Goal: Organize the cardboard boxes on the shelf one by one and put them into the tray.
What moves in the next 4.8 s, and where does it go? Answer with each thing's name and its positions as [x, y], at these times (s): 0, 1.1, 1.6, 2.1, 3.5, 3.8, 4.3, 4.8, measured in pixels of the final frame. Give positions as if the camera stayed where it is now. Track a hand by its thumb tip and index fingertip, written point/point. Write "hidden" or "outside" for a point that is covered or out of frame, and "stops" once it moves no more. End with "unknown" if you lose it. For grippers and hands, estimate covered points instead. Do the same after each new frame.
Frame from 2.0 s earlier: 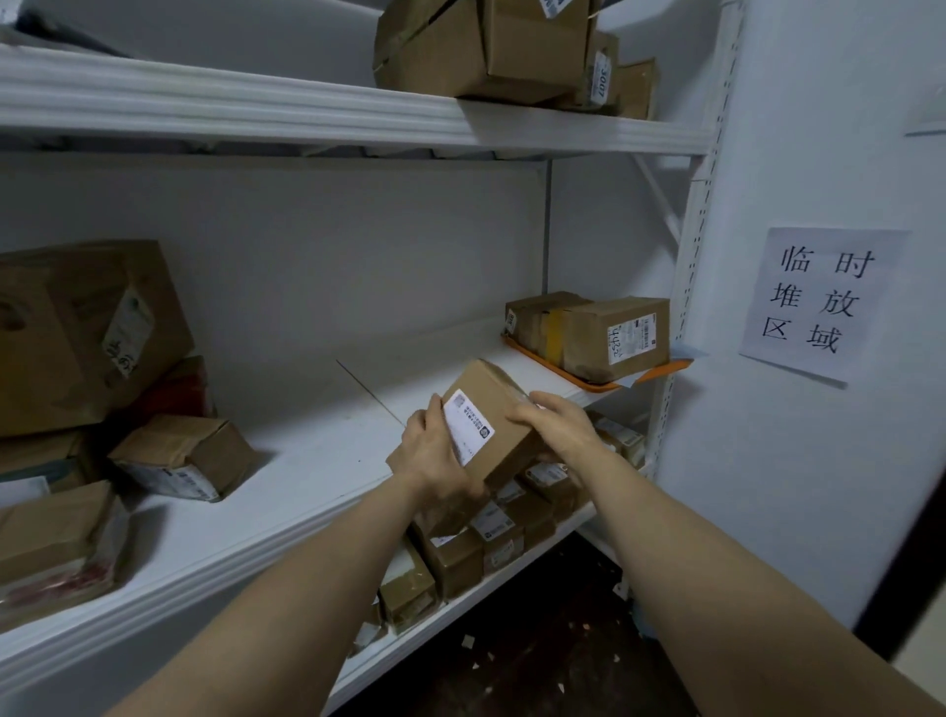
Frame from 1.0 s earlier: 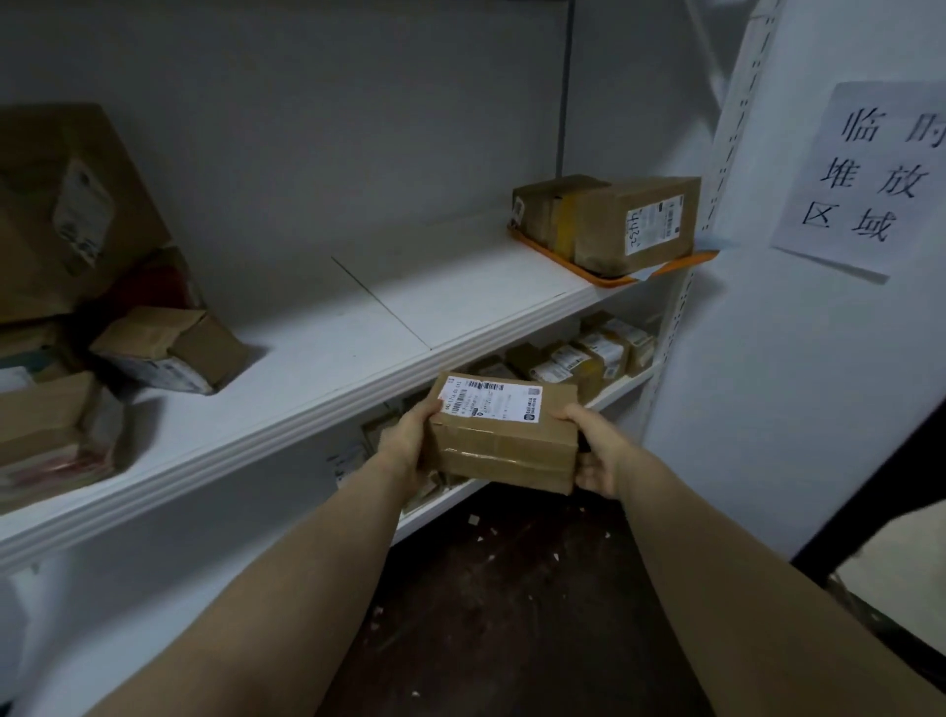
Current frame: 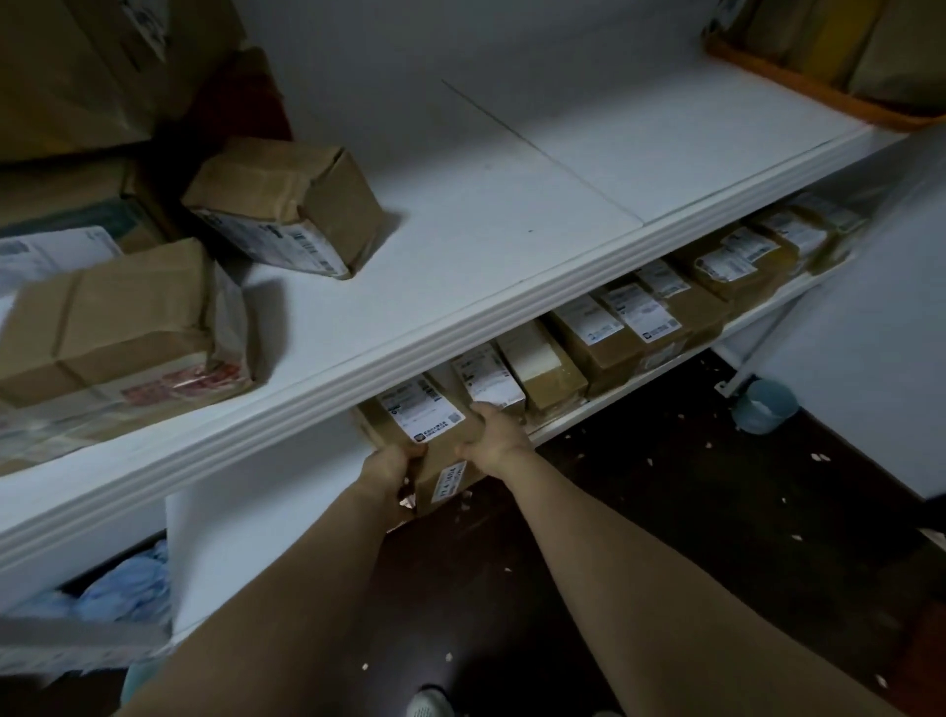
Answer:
flat cardboard box with white shipping label: [421, 436] [443, 422] stops
small cardboard box with label and 3013 sticker: [287, 207] [287, 207] [287, 207] [305, 204] [474, 164] [499, 167] [473, 166] [485, 180]
left hand: [431, 452]/[425, 454] [535, 427]/[540, 424] [590, 279]/[609, 278] [253, 181]/[280, 181] [512, 173]/[501, 124] [537, 209]/[510, 133] [491, 92]/[439, 131] [370, 80]/[423, 165]
right hand: [453, 442]/[471, 406] [550, 423]/[548, 444] [621, 275]/[594, 259] [365, 214]/[357, 177] [558, 194]/[508, 78] [581, 222]/[528, 89] [576, 164]/[553, 107] [524, 134]/[517, 101]

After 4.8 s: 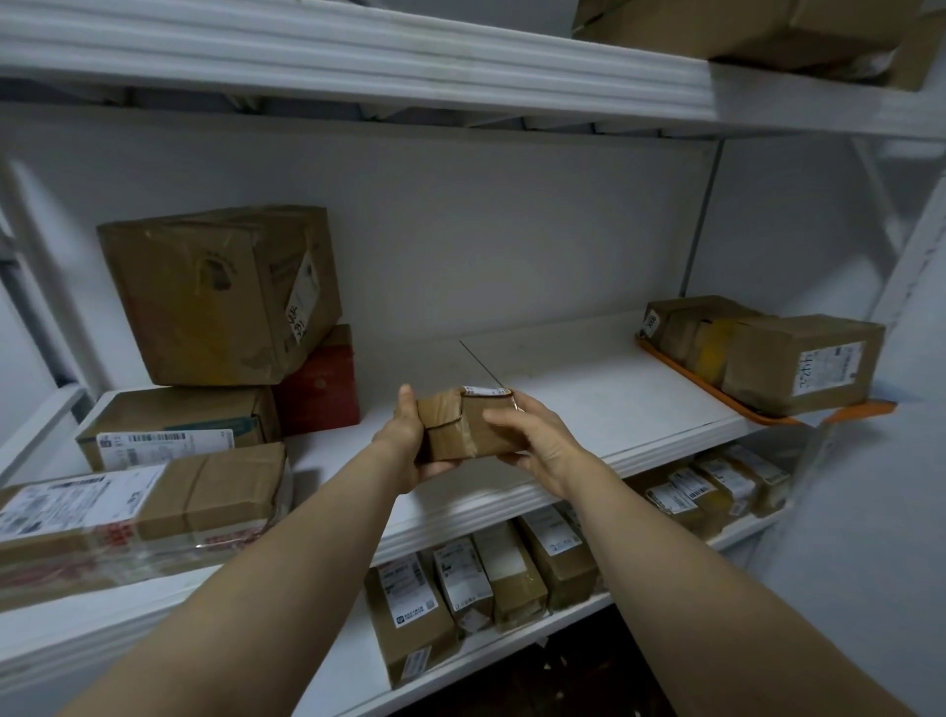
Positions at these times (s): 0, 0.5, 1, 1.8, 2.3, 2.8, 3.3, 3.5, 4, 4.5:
small cardboard box with label and 3013 sticker: [469, 424] [502, 433] [532, 434] [612, 513] [491, 594] [388, 647] [330, 668] [335, 673] [360, 650] [390, 649]
left hand: [406, 378]/[428, 416] [481, 390]/[456, 426] [532, 398]/[530, 433] [621, 548]/[631, 503] [518, 604]/[526, 608] [392, 648]/[382, 650] [298, 687]/[301, 675] [300, 693]/[307, 685] [313, 685]/[330, 675] [326, 658]/[336, 660]
right hand: [481, 420]/[482, 399] [527, 400]/[518, 425] [583, 395]/[556, 427] [696, 463]/[654, 516] [542, 621]/[542, 616] [426, 655]/[433, 651] [333, 676]/[343, 665] [329, 681]/[336, 649] [348, 692]/[344, 688] [367, 647]/[352, 650]

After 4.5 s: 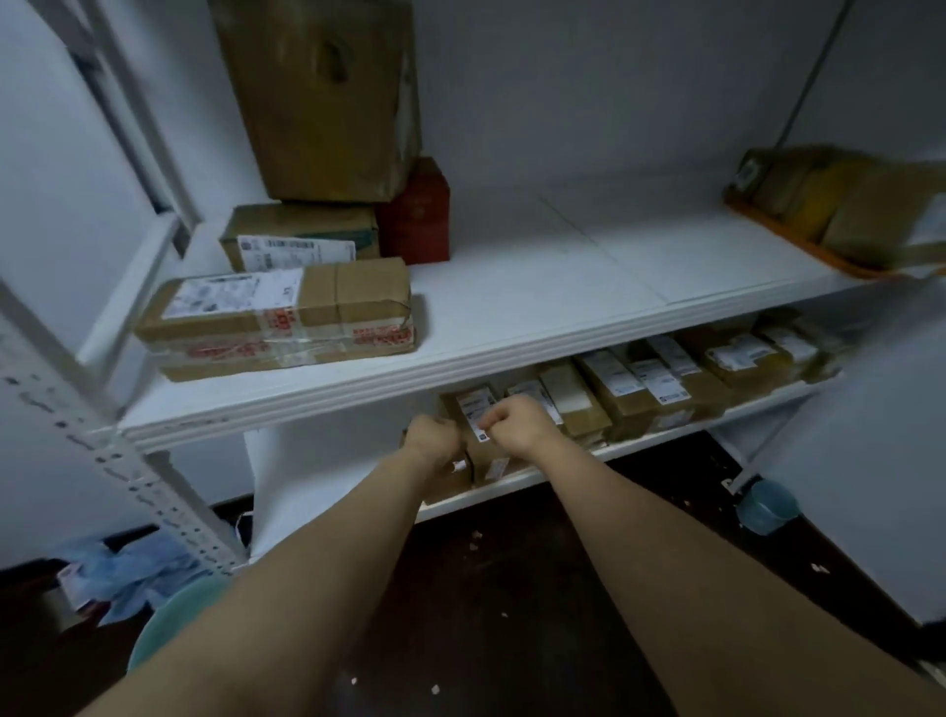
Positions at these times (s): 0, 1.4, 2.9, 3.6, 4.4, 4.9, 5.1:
long cardboard box with red-printed tape: [281, 316] [293, 321] [644, 362] [664, 373] [694, 391] [684, 399] [670, 397]
left hand: [457, 435]/[467, 436] [158, 304]/[153, 323] [688, 379]/[602, 317] [698, 408]/[649, 412] [645, 377]/[691, 364] [710, 455]/[674, 424] [705, 472]/[651, 397]
right hand: [493, 427]/[476, 432] [358, 350]/[376, 257] [637, 407]/[699, 341] [711, 359]/[688, 355] [675, 444]/[749, 390] [741, 375]/[708, 377] [739, 386]/[698, 408]

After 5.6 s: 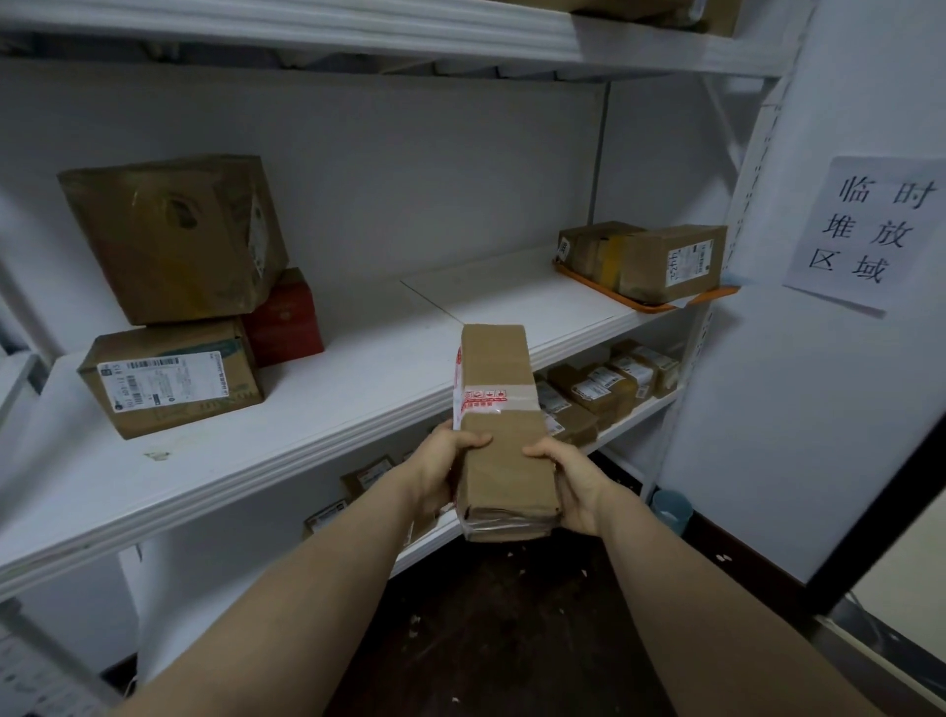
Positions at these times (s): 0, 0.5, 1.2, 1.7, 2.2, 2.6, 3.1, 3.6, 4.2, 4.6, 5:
long cardboard box with red-printed tape: [501, 429] [531, 472] [455, 526] [343, 557] [240, 576] [259, 566] [264, 557] [270, 575] stops
left hand: [493, 442]/[498, 431] [544, 475]/[545, 497] [480, 517]/[476, 539] [345, 571]/[345, 594] [234, 601]/[235, 599] [248, 596]/[253, 579] [250, 573]/[252, 572] [304, 514]/[307, 515] [136, 363]/[148, 363] [79, 231]/[62, 240] [53, 145]/[65, 185]
right hand: [518, 452]/[509, 446] [566, 470]/[554, 474] [469, 518]/[475, 520] [355, 572]/[370, 578] [255, 575]/[267, 547] [282, 585]/[269, 571] [302, 579]/[283, 552] [318, 504]/[317, 504] [224, 351]/[222, 346] [218, 228]/[250, 229] [187, 129]/[241, 179]

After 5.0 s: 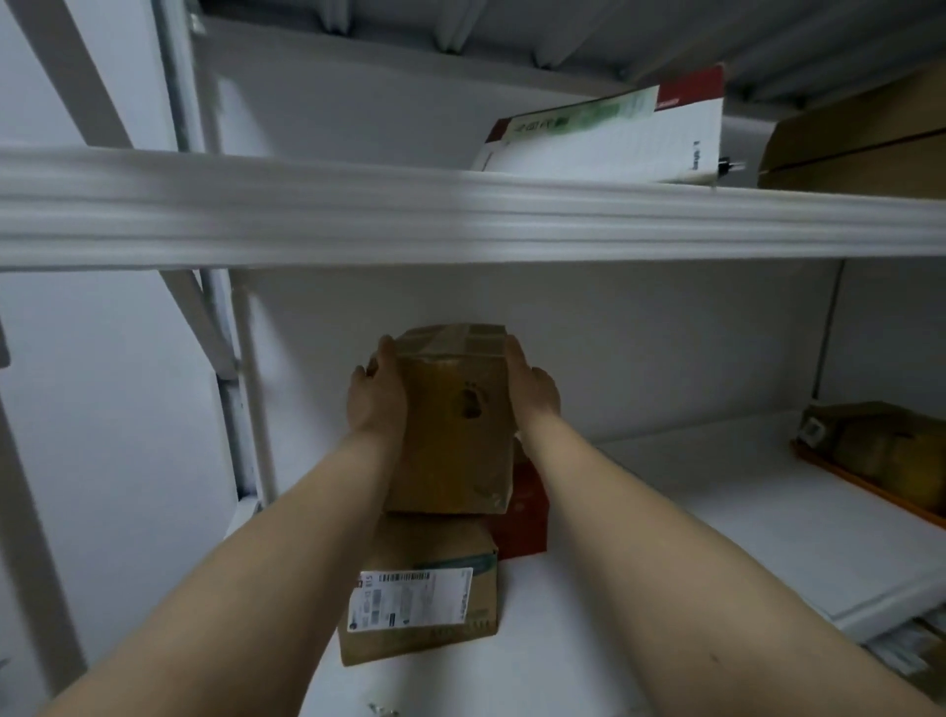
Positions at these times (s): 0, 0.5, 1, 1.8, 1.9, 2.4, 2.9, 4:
large cardboard box with yellow tape: [451, 418] [521, 399] [758, 516] outside outside [816, 702] [710, 674] outside
left hand: [382, 337]/[365, 364] [477, 345]/[445, 365] [700, 434]/[638, 447] [790, 699]/[676, 623] [845, 713]/[691, 657] [871, 667]/[609, 641] [685, 596]/[672, 641] [747, 616]/[732, 656]
right hand: [508, 325]/[523, 365] [605, 355]/[581, 368] [879, 472]/[841, 488] outside outside outside/[882, 687] [780, 690]/[767, 709] outside

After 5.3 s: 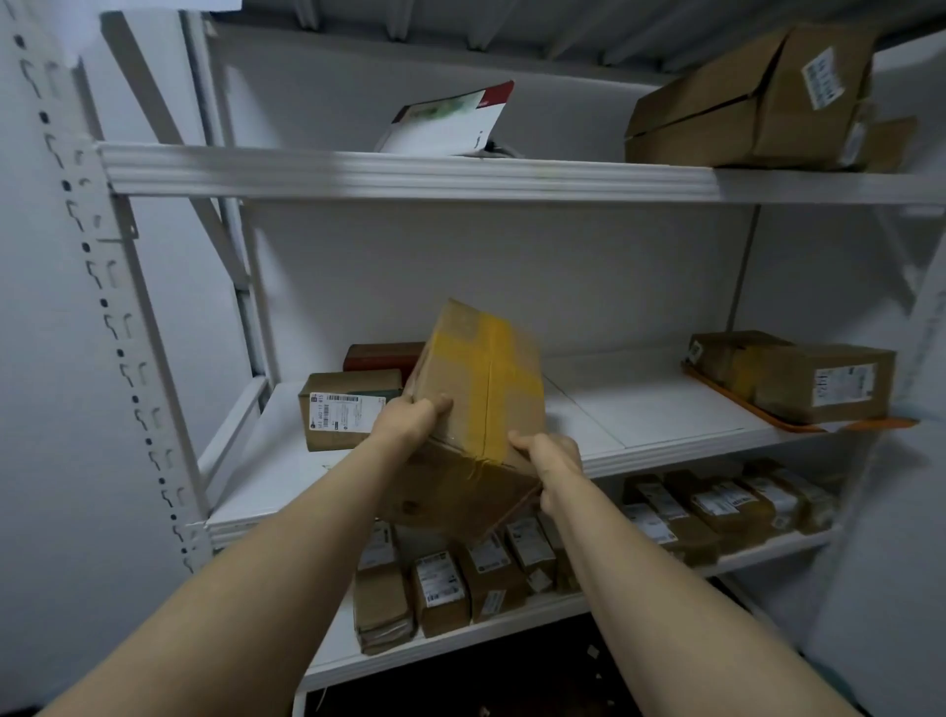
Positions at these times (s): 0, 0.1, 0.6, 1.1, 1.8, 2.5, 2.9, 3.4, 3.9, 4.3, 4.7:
large cardboard box with yellow tape: [467, 420] [488, 422] [524, 451] [538, 555] [678, 631] [662, 695] [528, 701] [376, 686] [323, 672] [312, 685] [309, 670]
left hand: [450, 392]/[429, 407] [462, 390]/[448, 408] [483, 490]/[486, 477] [461, 441]/[467, 497] [660, 658]/[636, 614] [607, 603]/[605, 648] [509, 611]/[488, 624] [367, 629]/[347, 620] [324, 661]/[278, 640] [313, 693]/[254, 672] [322, 665]/[255, 660]
right hand: [505, 436]/[520, 440] [537, 422]/[544, 418] [568, 433]/[581, 441] [622, 477]/[599, 514] [766, 667]/[741, 666] outside/[727, 712] outside outside outside outside [382, 694]/[379, 674]

